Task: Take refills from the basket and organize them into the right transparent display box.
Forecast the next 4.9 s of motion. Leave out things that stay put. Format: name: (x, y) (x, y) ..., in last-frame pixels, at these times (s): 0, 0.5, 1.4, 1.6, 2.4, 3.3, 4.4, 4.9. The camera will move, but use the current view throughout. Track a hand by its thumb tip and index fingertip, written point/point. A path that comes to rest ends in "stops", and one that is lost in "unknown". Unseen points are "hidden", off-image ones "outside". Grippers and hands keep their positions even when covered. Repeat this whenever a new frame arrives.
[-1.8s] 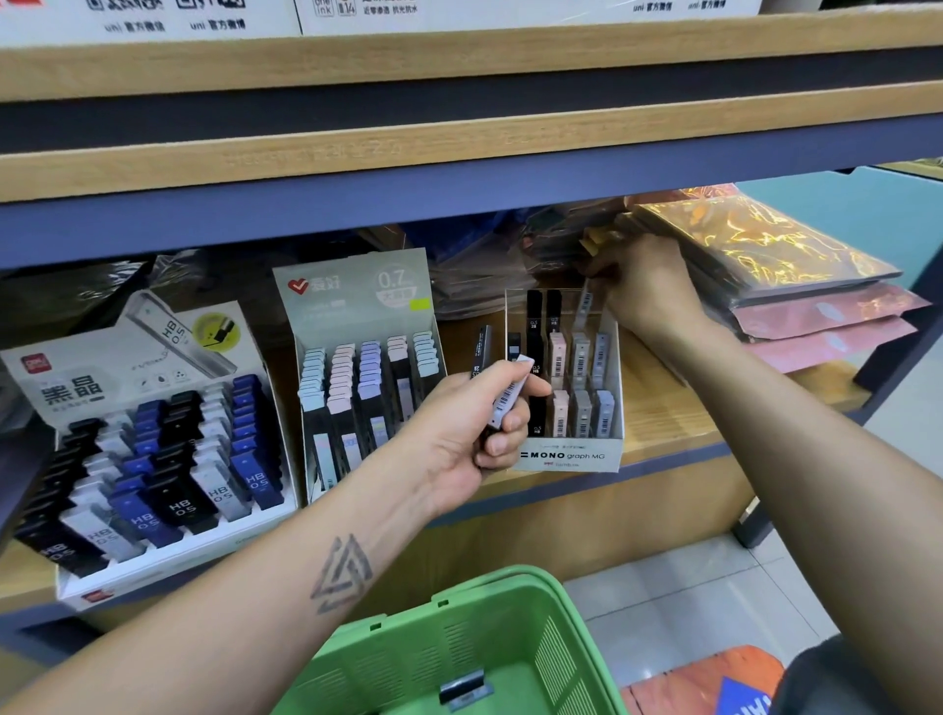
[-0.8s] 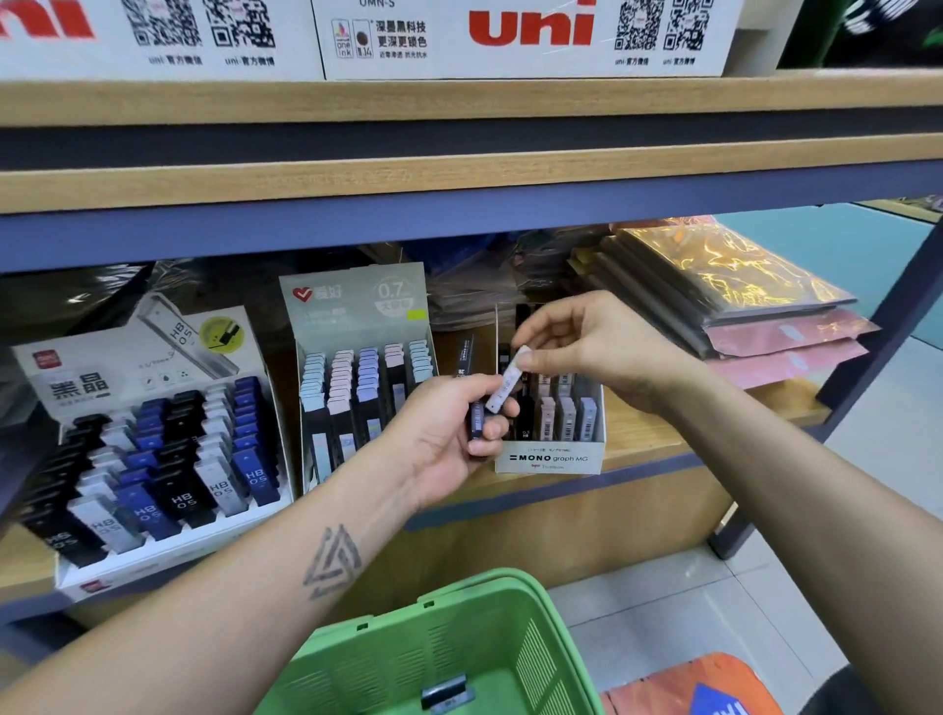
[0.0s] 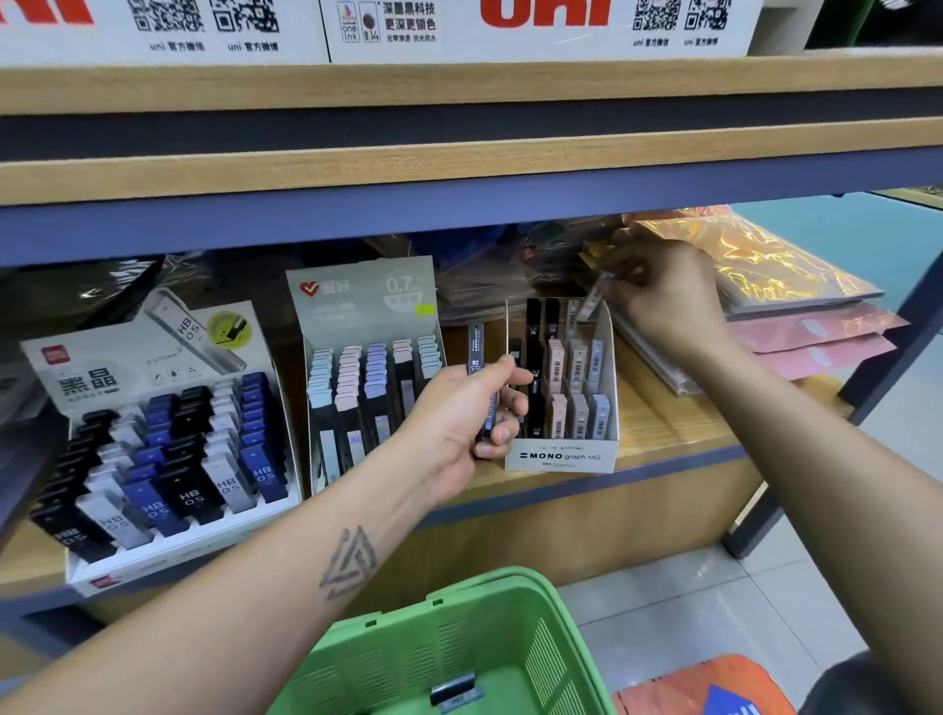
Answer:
pale lavender lead refill case: (594, 298) (576, 317) hidden hidden hidden hidden hidden (569, 311)
black lead refill case: (476, 351) (476, 350) (498, 374) (514, 359) (513, 364) (565, 308) (524, 353) hidden
black lead refill case: (486, 420) (485, 423) (470, 425) (467, 425) (468, 423) (477, 416) (472, 421) (482, 423)
left hand: (510, 363)/(526, 384) (511, 368)/(528, 388) (535, 399)/(533, 401) (503, 386)/(511, 388) (493, 384)/(507, 397) (496, 391)/(499, 386) (492, 392)/(500, 389) (461, 365)/(513, 390)
right hand: (605, 280)/(603, 267) (593, 292)/(581, 281) (510, 349)/(502, 339) (537, 346)/(530, 339) (521, 371)/(514, 335) (579, 292)/(583, 272) (525, 345)/(519, 342) (485, 387)/(481, 380)

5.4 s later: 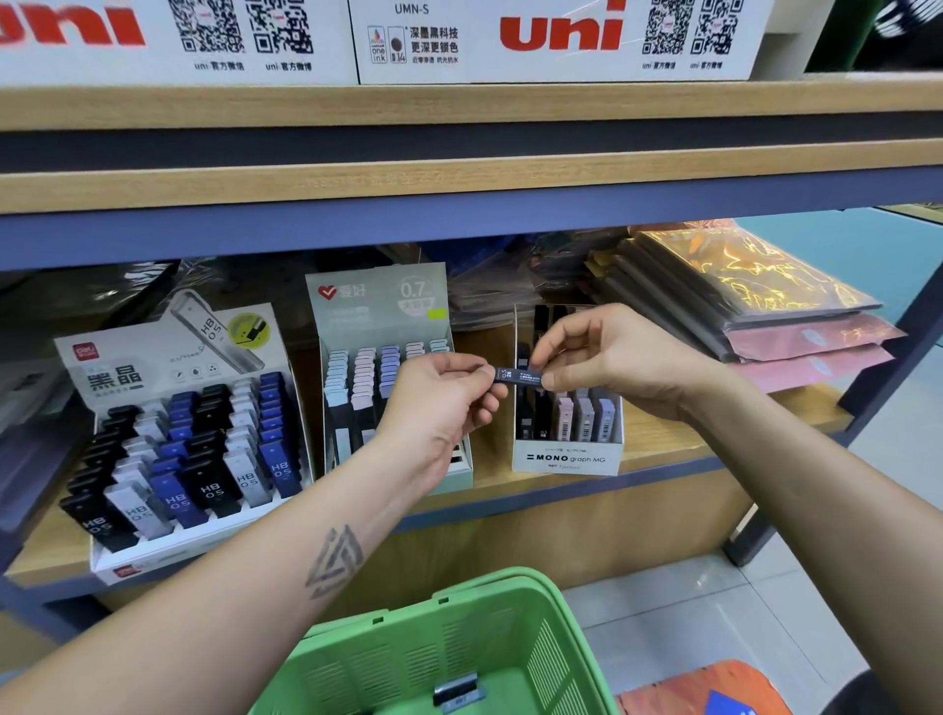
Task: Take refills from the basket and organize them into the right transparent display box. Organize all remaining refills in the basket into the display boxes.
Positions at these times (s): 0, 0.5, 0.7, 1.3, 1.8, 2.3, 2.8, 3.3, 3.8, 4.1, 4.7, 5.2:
black lead refill case: (517, 377) (529, 357) (543, 314) (543, 340) (526, 365) (526, 372) (526, 372) hidden hidden hidden hidden hidden
left hand: (487, 375)/(488, 369) (512, 351)/(506, 367) (520, 371)/(509, 361) (511, 452)/(522, 401) (506, 456)/(519, 387) (501, 466)/(523, 445) (373, 662)/(391, 646) outside outside outside outside outside
right hand: (548, 390)/(537, 367) (516, 369)/(515, 366) (529, 334)/(529, 318) (543, 331)/(538, 318) (532, 345)/(526, 352) (551, 341)/(542, 342) (477, 631)/(456, 640) (483, 714)/(454, 666) (462, 708)/(455, 691) outside/(465, 708) outside outside

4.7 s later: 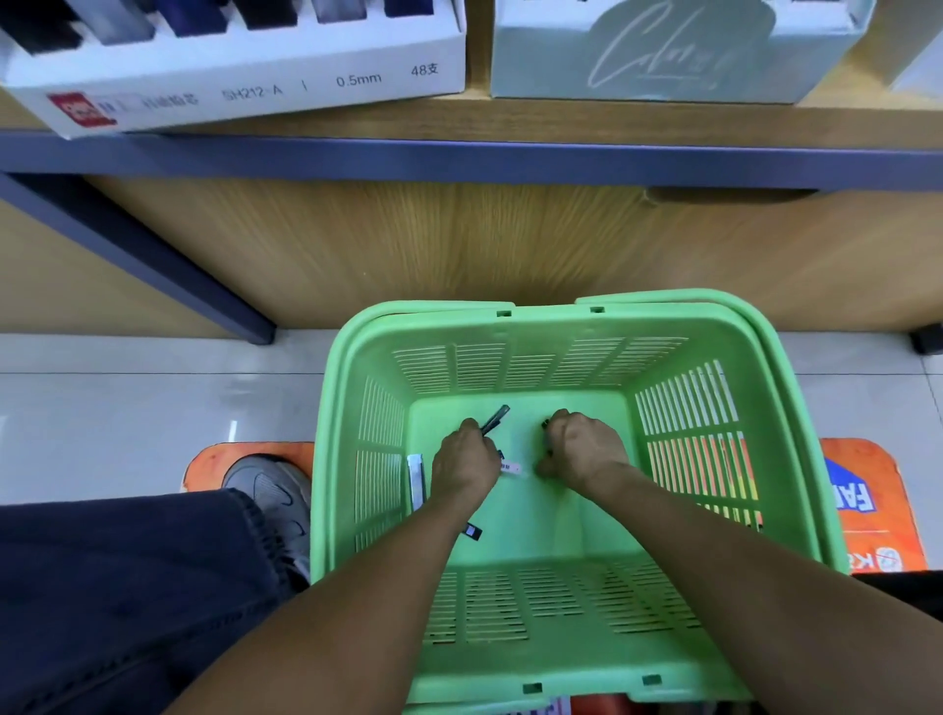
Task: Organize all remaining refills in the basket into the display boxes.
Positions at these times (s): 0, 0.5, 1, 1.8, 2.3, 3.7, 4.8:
bunch of pastel and black refill cases: (494, 425) (510, 465) (491, 446) (474, 468) (473, 471) (473, 480) (481, 505)
left hand: (479, 442)/(480, 446) (489, 475)/(515, 467) (497, 442)/(488, 425) (487, 425)/(480, 444) (507, 442)/(491, 463) (476, 477)/(468, 483) (511, 483)/(506, 489)
right hand: (541, 459)/(556, 444) (526, 460)/(538, 480) (509, 469)/(514, 482) (520, 458)/(523, 462) (508, 472)/(499, 477) (504, 480)/(500, 485) (516, 483)/(518, 459)

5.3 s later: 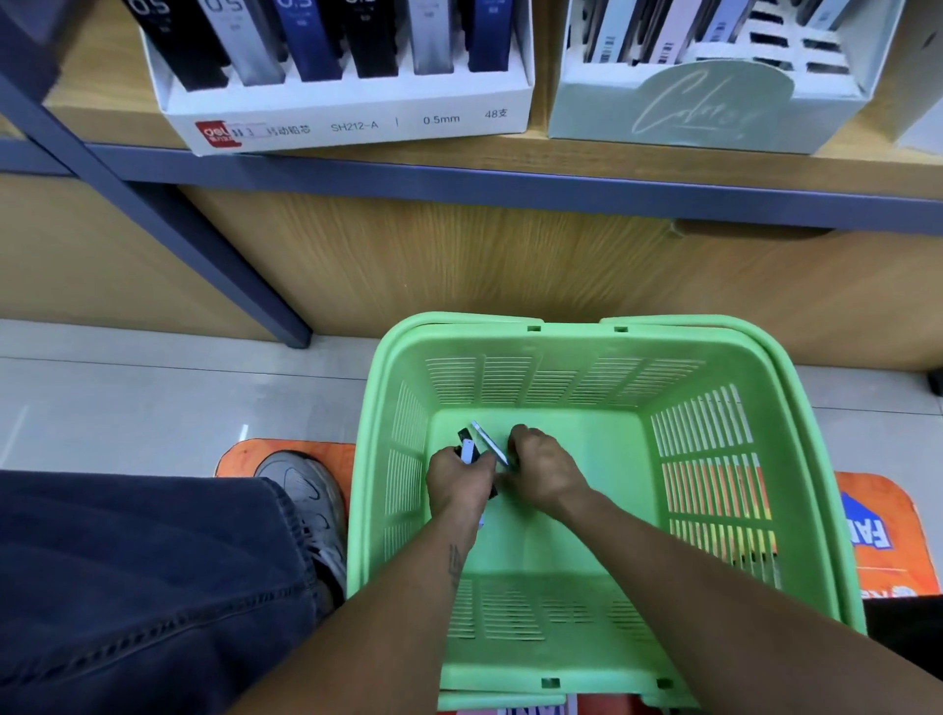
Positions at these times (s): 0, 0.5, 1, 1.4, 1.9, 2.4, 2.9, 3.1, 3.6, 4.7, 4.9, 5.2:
long black refill case with purple cap: (491, 445) (582, 440) outside hidden outside outside outside outside hidden outside outside outside
bunch of pastel and black refill cases: (470, 464) (519, 447) (744, 208) outside outside outside outside outside outside outside outside outside
left hand: (486, 463)/(484, 469) (551, 441)/(548, 439) (865, 248)/(855, 234) outside outside outside outside outside outside outside outside outside
right hand: (503, 475)/(511, 461) (588, 467)/(582, 450) (844, 301)/(829, 238) unknown

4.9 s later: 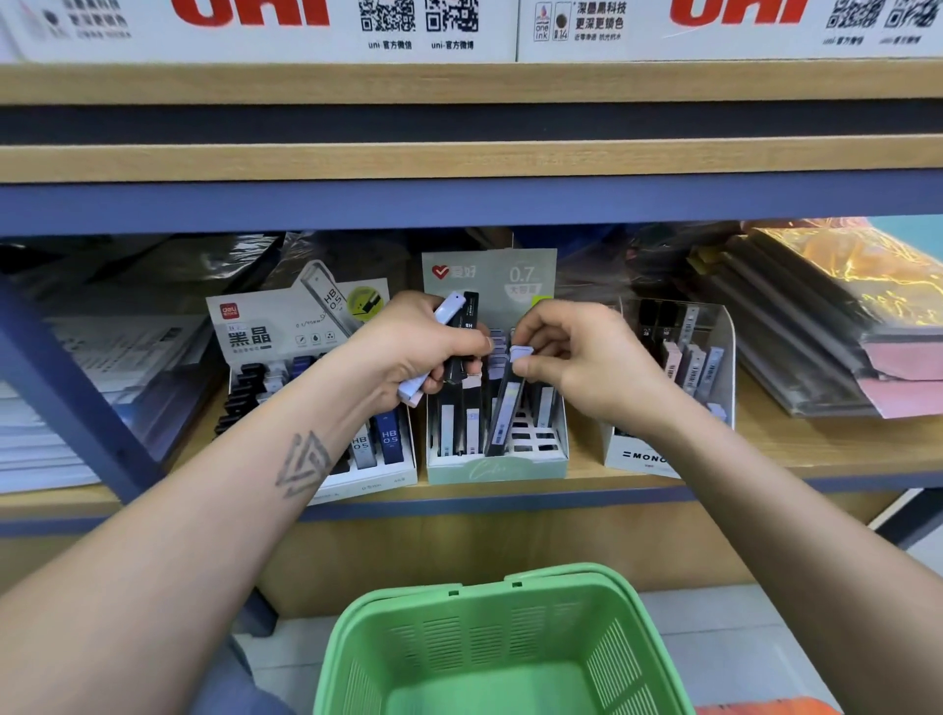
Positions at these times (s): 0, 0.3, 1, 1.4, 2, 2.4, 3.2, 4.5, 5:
long black refill case with purple cap: (507, 401) (509, 395) (496, 418) (494, 419) hidden hidden hidden hidden hidden
bunch of pastel and black refill cases: (438, 346) (424, 345) (427, 346) (427, 344) (576, 398) (620, 384) (582, 324) (561, 329) (583, 369)
black lead refill case: hidden hidden hidden hidden (654, 365) (722, 365) (696, 346) (629, 306) (643, 307)
left hand: (485, 348)/(476, 344) (476, 344)/(466, 340) (477, 345)/(465, 342) (493, 340)/(478, 340) (661, 389)/(634, 397) (688, 358)/(680, 382) (648, 290)/(627, 311) (632, 299)/(605, 319) (669, 373)/(629, 375)
right hand: (514, 365)/(517, 350) (522, 358)/(525, 345) (503, 378)/(494, 374) (530, 343)/(514, 334) (676, 350)/(666, 333) (743, 387)/(748, 369) (713, 323)/(705, 304) (633, 298)/(621, 297) (619, 353)/(614, 349)

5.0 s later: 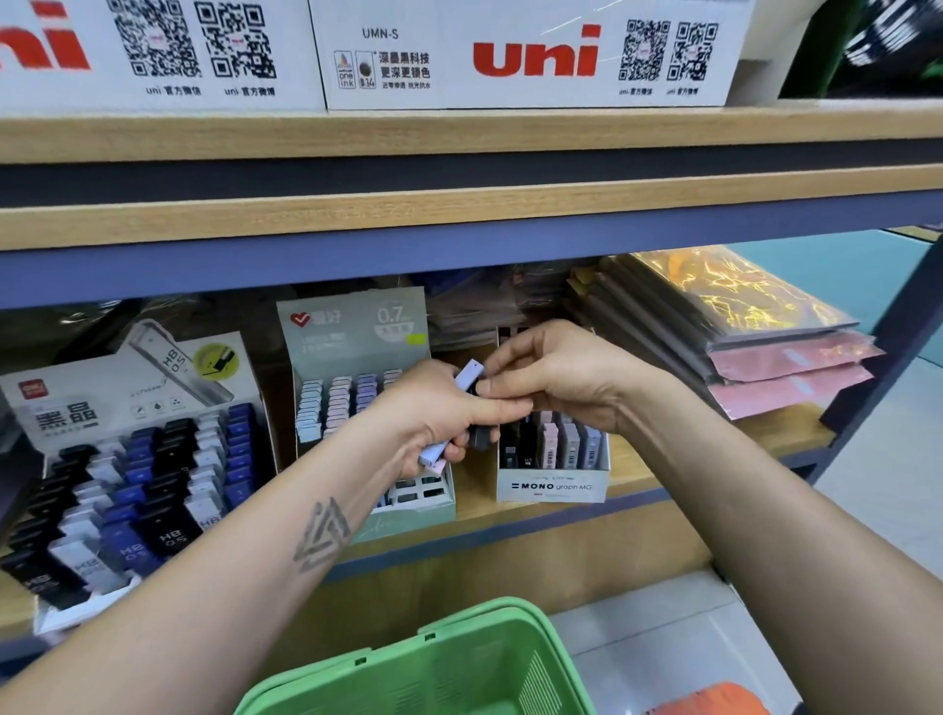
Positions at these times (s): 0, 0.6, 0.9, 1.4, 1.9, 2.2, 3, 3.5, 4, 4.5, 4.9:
bunch of pastel and black refill cases: (451, 411) (447, 397) (438, 396) (441, 391) (431, 374) (417, 369) (423, 374) (420, 389) (429, 405) (418, 391) (427, 389)
black lead refill case: (482, 427) (503, 383) (514, 369) (511, 371) (536, 359) (523, 332) (519, 342) (521, 338) hidden hidden hidden
black lead refill case: hidden (490, 411) (479, 394) (480, 391) (472, 380) (459, 371) (463, 379) (464, 384) (491, 382) (495, 364) (511, 337)
left hand: (533, 407)/(498, 412) (510, 363)/(500, 385) (507, 389)/(501, 390) (502, 383)/(494, 392) (481, 360)/(488, 366) (470, 351)/(476, 362) (473, 361)/(481, 367) (475, 373)/(477, 387) (490, 400)/(485, 408) (475, 396)/(470, 381) (480, 377)/(479, 380)
right hand: (486, 391)/(485, 385) (518, 355)/(514, 352) (536, 355)/(524, 336) (533, 358)/(528, 342) (535, 336)/(527, 313) (537, 311)/(526, 294) (524, 321)/(510, 322) (522, 317)/(510, 315) (500, 358)/(495, 350) (532, 366)/(520, 340) (539, 321)/(533, 302)

